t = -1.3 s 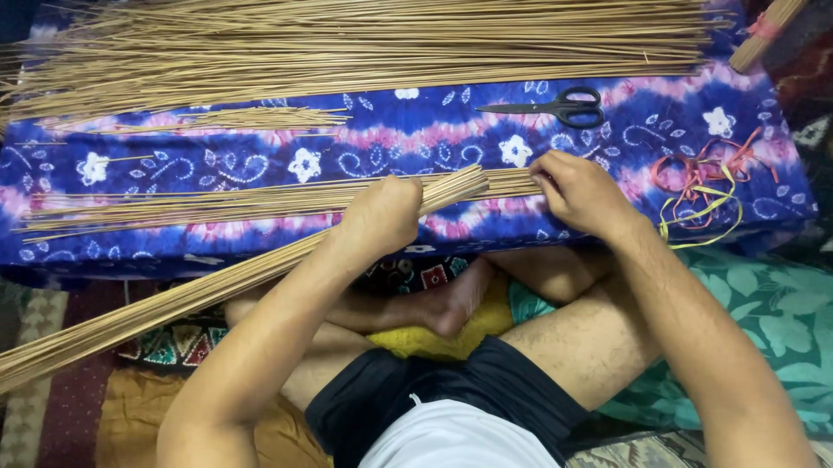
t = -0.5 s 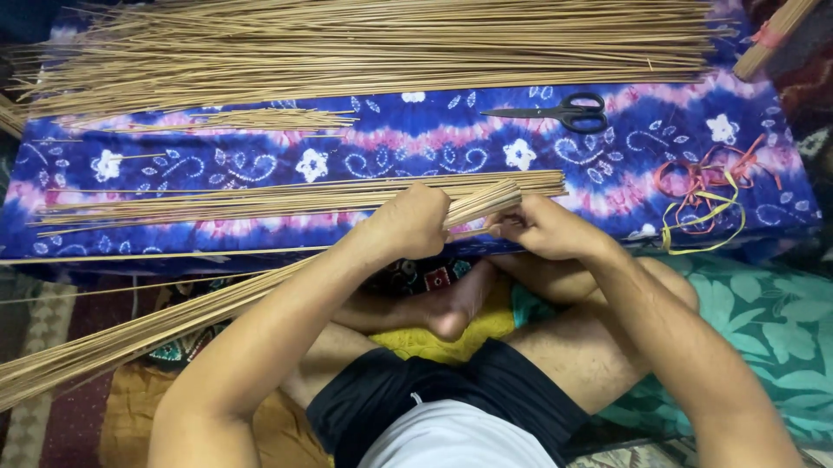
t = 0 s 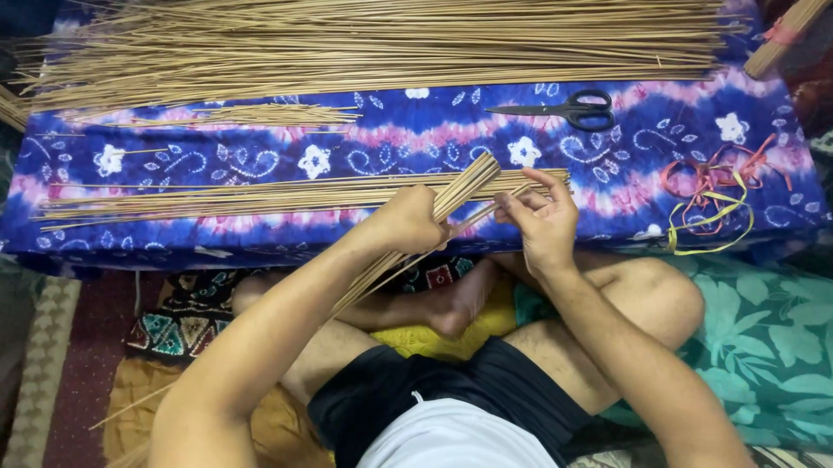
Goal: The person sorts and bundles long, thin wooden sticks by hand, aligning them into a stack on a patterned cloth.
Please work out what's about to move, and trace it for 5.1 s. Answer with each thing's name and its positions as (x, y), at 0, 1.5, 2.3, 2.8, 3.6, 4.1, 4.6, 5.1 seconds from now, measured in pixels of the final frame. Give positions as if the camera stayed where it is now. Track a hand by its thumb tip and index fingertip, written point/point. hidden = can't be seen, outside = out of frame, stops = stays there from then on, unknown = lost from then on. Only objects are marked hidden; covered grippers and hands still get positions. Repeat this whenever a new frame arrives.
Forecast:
bundle of long thin wooden sticks: (371, 276) (378, 294) (254, 293) (258, 254) (260, 247) (254, 272) (259, 279) (260, 267)
left hand: (451, 232)/(437, 240) (475, 244)/(456, 249) (464, 267)/(454, 257) (439, 237)/(444, 230) (449, 220)/(452, 225) (440, 243)/(432, 238) (435, 251)/(429, 245) (438, 253)/(433, 247)
right hand: (505, 198)/(524, 169) (491, 208)/(510, 185) (543, 164)/(477, 167) (476, 261)/(480, 250) (493, 250)/(504, 237) (467, 248)/(472, 198) (602, 132)/(520, 118) (559, 154)/(483, 149)

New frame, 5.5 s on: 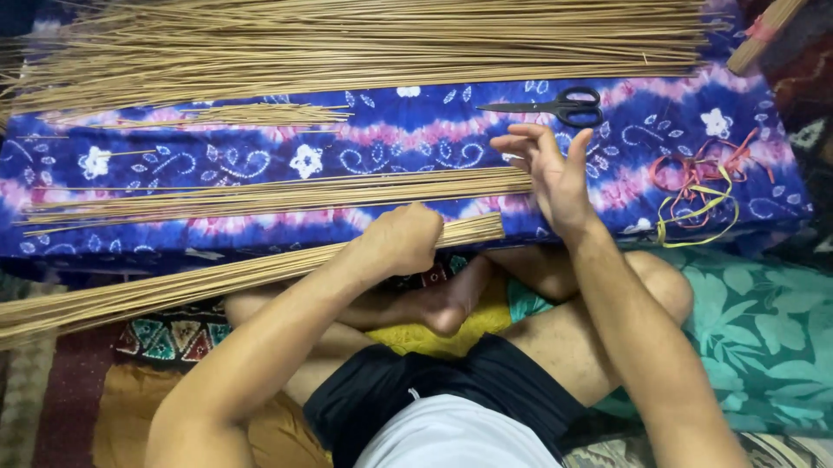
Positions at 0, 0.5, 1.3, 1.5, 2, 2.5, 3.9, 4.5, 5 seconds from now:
bundle of long thin wooden sticks: (254, 272) (250, 259) (255, 270) (251, 258) (248, 278) (244, 243) (251, 280) (253, 263) (244, 284)
left hand: (426, 252)/(420, 246) (427, 254)/(422, 247) (437, 243)/(436, 244) (435, 224)/(439, 229) (450, 239)/(433, 246) (436, 219)/(440, 207) (422, 237)/(419, 232) (419, 252)/(423, 249) (390, 250)/(394, 247)
right hand: (596, 136)/(508, 124) (578, 147)/(493, 140) (472, 273)/(478, 244) (474, 257)/(489, 250) (479, 200)/(479, 202) (483, 219)/(486, 205) (544, 133)/(508, 139) (503, 165)/(449, 177) (530, 178)/(527, 167)

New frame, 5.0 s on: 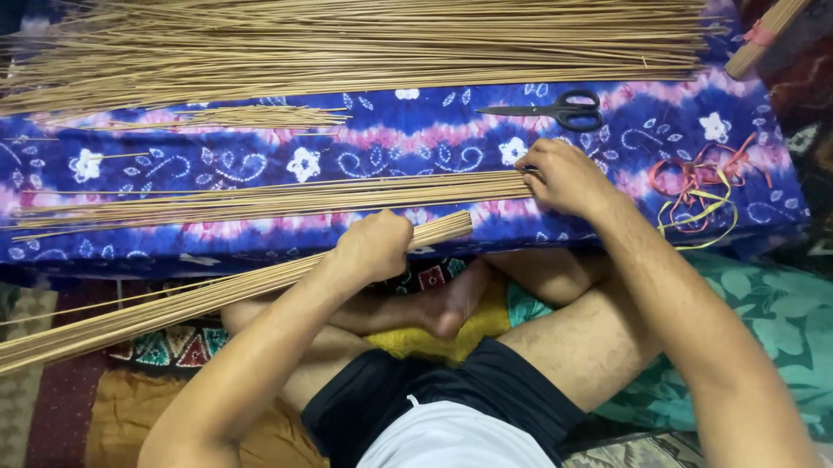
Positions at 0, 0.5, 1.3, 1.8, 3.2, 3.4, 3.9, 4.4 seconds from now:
bundle of long thin wooden sticks: (241, 286) (246, 281) (253, 243) (197, 339) (447, 216) (374, 297) (244, 328) (242, 294)
single thin wooden stick: hidden hidden hidden (341, 288) (368, 313) hidden hidden hidden
left hand: (389, 253)/(392, 249) (398, 246)/(404, 242) (422, 201)/(427, 199) (426, 236)/(403, 244) (474, 254)/(445, 243) (472, 246)/(446, 242) (472, 270)/(456, 260) (448, 264)/(434, 257)
right hand: (528, 181)/(525, 171) (526, 180)/(529, 172) (526, 189)/(515, 186) (511, 183)/(516, 159) (485, 204)/(500, 180) (482, 205)/(496, 180) (564, 147)/(489, 136) (595, 142)/(512, 135)

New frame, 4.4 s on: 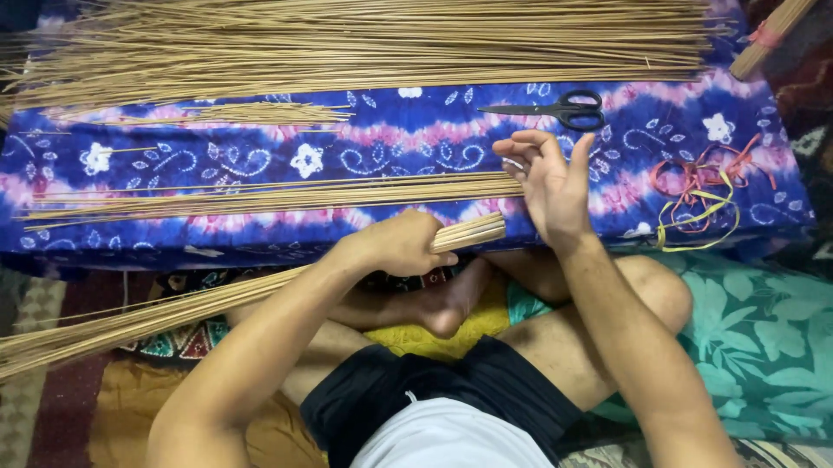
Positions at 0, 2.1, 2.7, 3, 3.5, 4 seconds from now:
bundle of long thin wooden sticks: (247, 291) (251, 258) (233, 299) (246, 267) (245, 271) (248, 240)
right hand: (600, 140)/(516, 133) (494, 221)/(495, 208) (485, 206)/(486, 211) (488, 255)/(499, 242) (486, 198)/(490, 199) (481, 244)/(496, 239)

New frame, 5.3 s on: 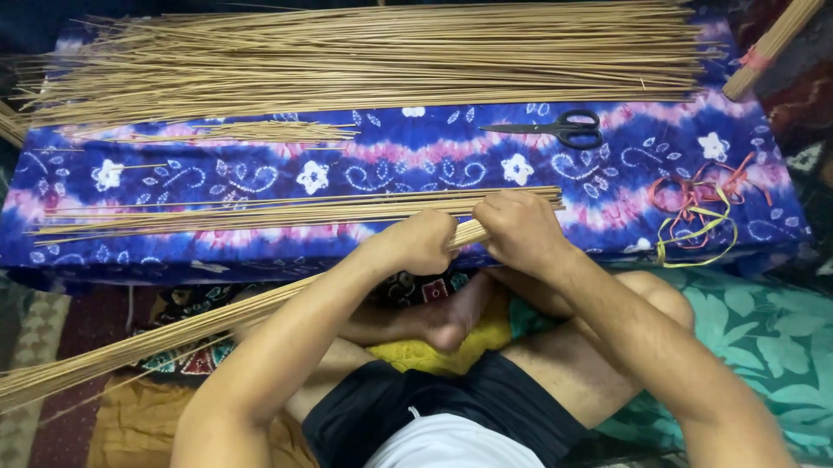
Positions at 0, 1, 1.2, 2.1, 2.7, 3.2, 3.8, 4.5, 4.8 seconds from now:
bundle of long thin wooden sticks: (254, 307) (243, 311) (243, 312) (246, 311) (258, 316) (254, 333) (457, 241) (458, 232) (457, 233)
left hand: (449, 251)/(438, 249) (396, 253)/(397, 244) (394, 256)/(394, 247) (409, 257)/(411, 247) (443, 268)/(440, 264) (435, 278)/(432, 271) (454, 273)/(445, 268) (484, 264)/(458, 257) (479, 272)/(457, 255)
right hand: (479, 233)/(481, 216) (537, 178)/(532, 169) (531, 187)/(526, 179) (533, 186)/(532, 184) (512, 250)/(506, 252) (503, 257)/(503, 266) (503, 220)/(515, 190) (488, 225)/(511, 192) (485, 225)/(509, 191)

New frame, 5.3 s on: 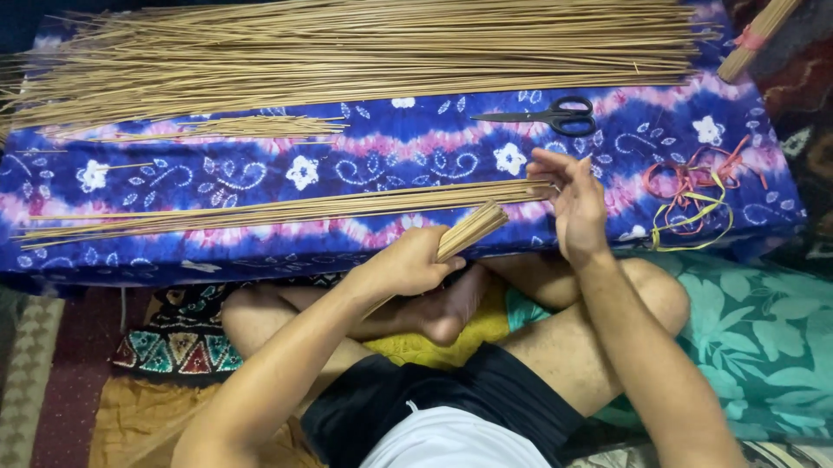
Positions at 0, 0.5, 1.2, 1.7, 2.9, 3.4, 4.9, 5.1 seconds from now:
bundle of long thin wooden sticks: (456, 239) (256, 325) (259, 296) (258, 288) (254, 267) (254, 254) (250, 266) (249, 259)
left hand: (463, 270)/(451, 258) (454, 281)/(452, 261) (441, 286)/(438, 271) (434, 284)/(435, 268) (446, 242)/(439, 235) (438, 225)/(433, 215) (434, 236)/(436, 234) (434, 233)/(431, 222)
right hand: (582, 163)/(534, 152) (564, 164)/(484, 150) (574, 169)/(501, 164) (481, 219)/(455, 206) (484, 224)/(485, 212) (484, 225)/(483, 209) (484, 251)/(487, 235) (483, 226)/(485, 214)

